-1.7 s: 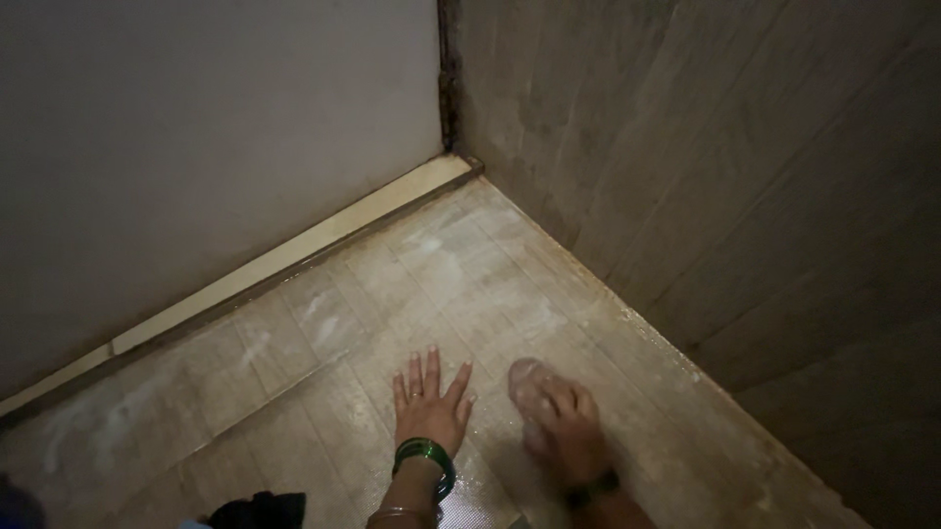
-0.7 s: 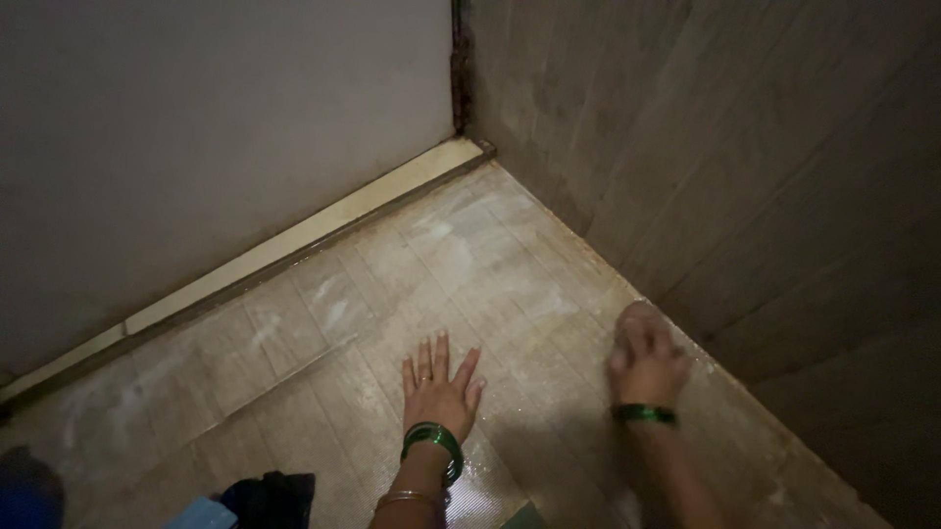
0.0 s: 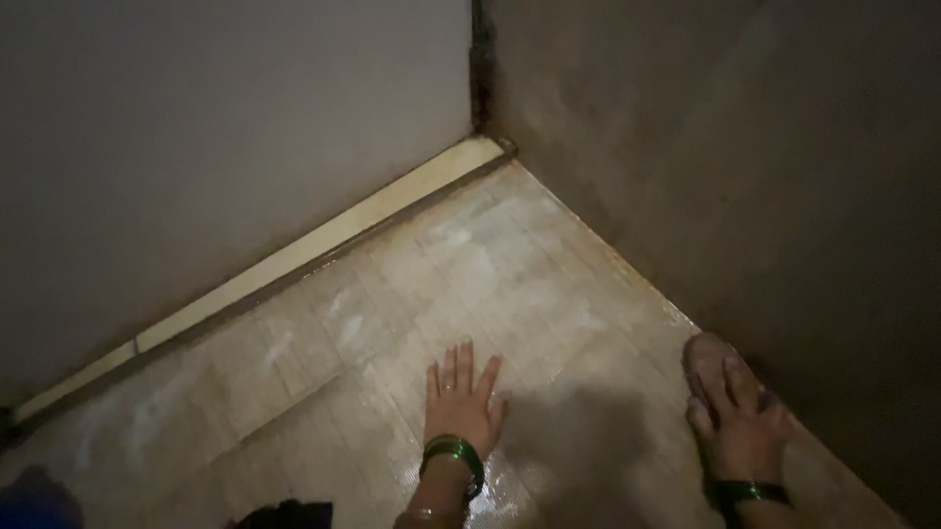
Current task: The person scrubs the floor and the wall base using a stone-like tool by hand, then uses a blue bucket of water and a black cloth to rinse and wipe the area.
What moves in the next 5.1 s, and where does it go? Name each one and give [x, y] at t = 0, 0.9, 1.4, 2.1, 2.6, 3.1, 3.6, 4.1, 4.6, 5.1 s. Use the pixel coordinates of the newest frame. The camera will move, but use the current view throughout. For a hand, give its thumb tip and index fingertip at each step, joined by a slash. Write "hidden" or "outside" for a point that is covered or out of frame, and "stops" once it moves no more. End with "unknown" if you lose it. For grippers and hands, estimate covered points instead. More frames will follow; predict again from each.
oval pinkish-brown scrub brush: [716, 375] [762, 414] [622, 281] [629, 291] [729, 384] [610, 273] [732, 393] [589, 249] [693, 351] [654, 312]
left hand: [508, 393]/[495, 353] [507, 384]/[489, 341] [512, 378]/[494, 337] stops
right hand: [689, 403]/[696, 361] [734, 441]/[749, 400] [605, 304]/[626, 267] [611, 293]/[634, 277] [697, 402]/[708, 357] [591, 293]/[604, 253] [692, 407]/[709, 357] [569, 275]/[580, 235] [671, 379]/[688, 332] [632, 336]/[640, 294]

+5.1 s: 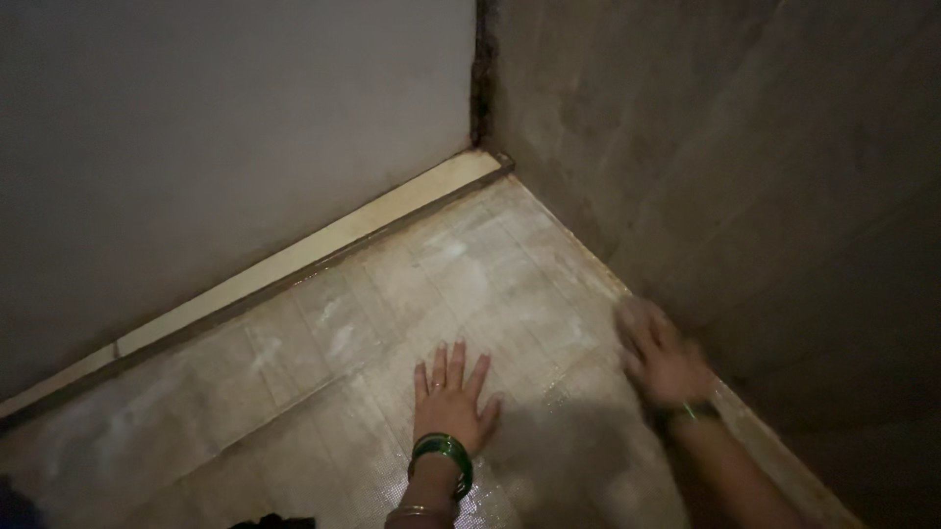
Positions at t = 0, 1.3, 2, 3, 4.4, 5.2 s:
oval pinkish-brown scrub brush: [644, 334] [657, 347] [748, 448] [577, 434] [563, 442] [558, 456]
left hand: [502, 394]/[485, 353] [503, 391]/[483, 351] [498, 394]/[484, 349] [493, 412]/[483, 369] [506, 438]/[505, 398] [506, 436]/[503, 397]
right hand: [622, 357]/[630, 315] [633, 376]/[646, 325] [695, 448]/[713, 405] [588, 456]/[610, 410] [564, 467]/[583, 428] [571, 465]/[594, 429]

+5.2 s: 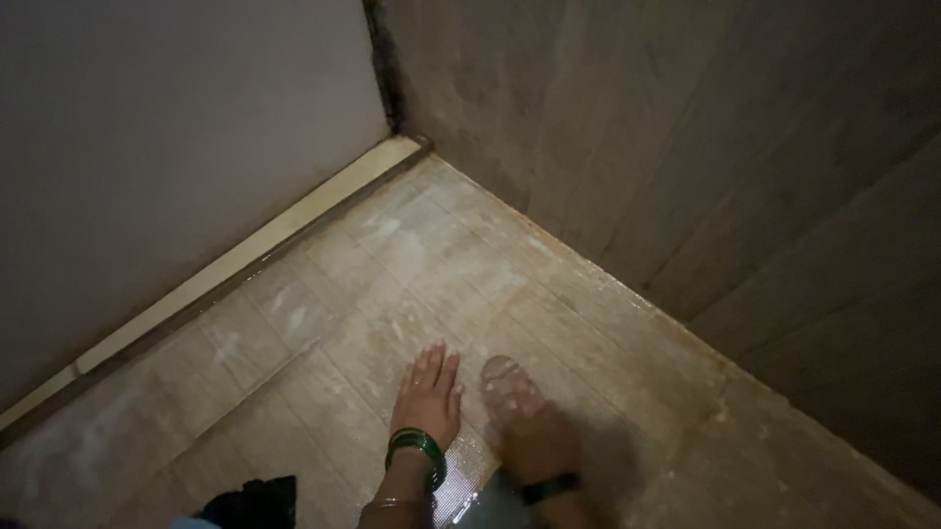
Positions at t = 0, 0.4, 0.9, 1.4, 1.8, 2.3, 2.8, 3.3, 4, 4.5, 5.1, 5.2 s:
oval pinkish-brown scrub brush: [512, 394] [741, 412] [554, 371] [642, 388] [633, 378] [665, 379] [585, 433] [587, 424] [561, 419] [488, 413] stops
left hand: [457, 383]/[451, 351] [456, 382]/[450, 348] [456, 382]/[455, 352] [462, 382]/[451, 357] [484, 379]/[453, 345] [489, 386]/[464, 342] [493, 389]/[474, 349] [510, 444]/[494, 390] [423, 484]/[412, 443] outside/[196, 523] outside outside
right hand: [525, 398]/[540, 362] [701, 426]/[733, 395] [542, 395]/[546, 358] [627, 407]/[641, 372] [613, 394]/[624, 353] [630, 395]/[652, 365] [579, 475]/[570, 434] [592, 458]/[573, 430] [536, 450]/[545, 415] [391, 498]/[383, 459] outside outside

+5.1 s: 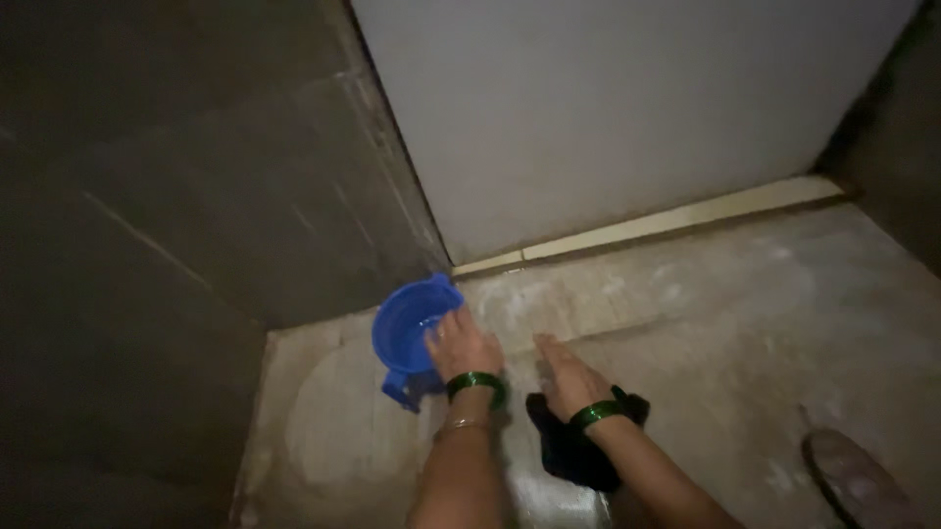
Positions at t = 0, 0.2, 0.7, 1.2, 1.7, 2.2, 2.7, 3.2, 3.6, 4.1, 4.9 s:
blue plastic water mug: [421, 332] [420, 340] [491, 297] [754, 376] outside outside outside outside stops
left hand: [486, 337]/[467, 312] [463, 360]/[455, 347] [519, 336]/[519, 327] [770, 446]/[778, 435] outside outside outside outside outside outside outside
right hand: [547, 378]/[541, 336] [516, 365]/[511, 331] [581, 358]/[583, 307] outside outside outside outside outside outside outside outside

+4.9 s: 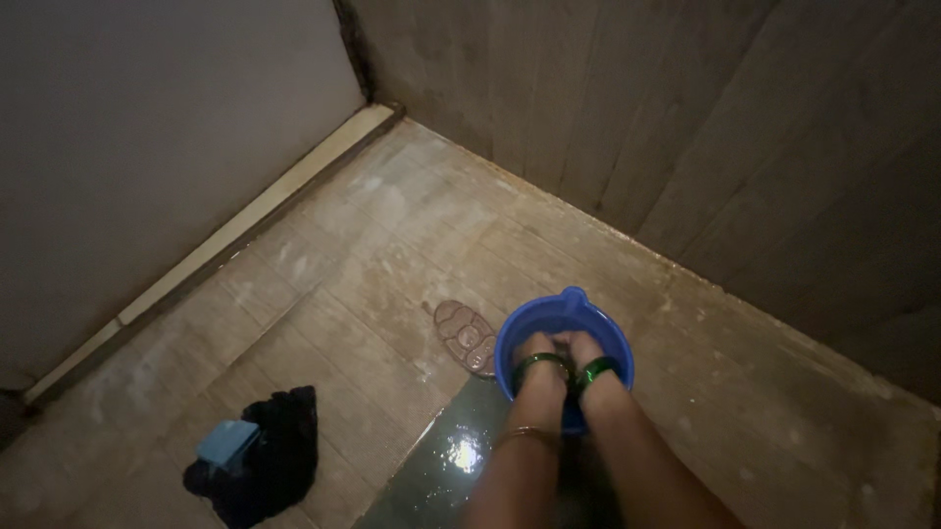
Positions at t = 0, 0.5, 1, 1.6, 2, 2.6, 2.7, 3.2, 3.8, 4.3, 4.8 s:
oval pinkish-brown scrub brush: [468, 338] [468, 338] [468, 338] [468, 338] [450, 346] [453, 349] [453, 348] [459, 344] [481, 286] [565, 320] [591, 314]
blue plastic water mug: [563, 357] [563, 357] [568, 367] [415, 298] [258, 331] [248, 330] stops
light blue soap bar: [226, 442] [226, 442] [226, 442] [226, 442] [226, 442] [241, 439] [237, 442] [197, 421] [407, 298] [498, 327] [570, 350]
left hand: [544, 337]/[555, 335] [612, 233]/[639, 227] [546, 330]/[536, 306] [357, 283]/[356, 272] [205, 336]/[201, 326] [261, 435]/[219, 429] [250, 439]/[212, 431] [215, 411]/[157, 425] [376, 268]/[380, 263] [539, 305]/[565, 286] [563, 311]/[594, 304]
right hand: [559, 333]/[545, 336] [624, 234]/[619, 215] [618, 346]/[622, 321] [520, 275]/[515, 285] [437, 339]/[444, 327] [413, 375]/[414, 332] [407, 372]/[411, 327] [445, 368]/[436, 321] [469, 282]/[478, 245] [550, 313]/[567, 284] [577, 309]/[589, 288]

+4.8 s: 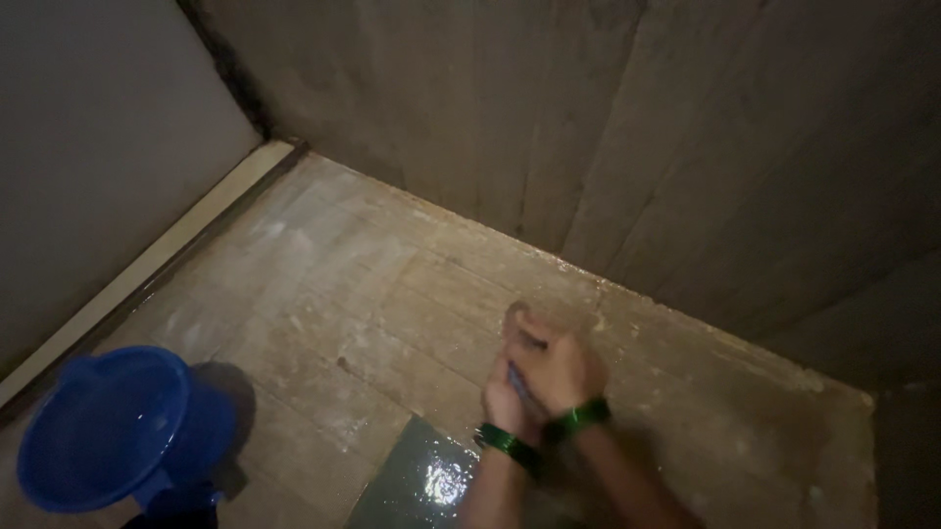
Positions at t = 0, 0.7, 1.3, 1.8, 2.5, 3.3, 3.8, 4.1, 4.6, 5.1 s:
oval pinkish-brown scrub brush: [526, 350] [532, 324] [478, 401] [456, 400] [532, 365] [523, 287] [495, 259] [473, 251] [468, 240] [468, 245]
light blue soap bar: [518, 382] [494, 363] [205, 517] [206, 524] outside outside hidden hidden hidden hidden
left hand: [502, 345]/[534, 332] [497, 354]/[498, 340] [222, 512]/outside [211, 519]/outside [413, 411]/[372, 374] [429, 362]/[407, 341] [434, 369]/[413, 340] [412, 361]/[375, 335] stops
right hand: [510, 348]/[522, 321] [536, 283]/[541, 275] [503, 344]/[487, 350] [483, 345]/[477, 347] [535, 334]/[548, 315] [510, 325]/[501, 294] [486, 280]/[486, 260] [469, 286]/[455, 262] [476, 257]/[468, 226] [465, 271]/[461, 244]

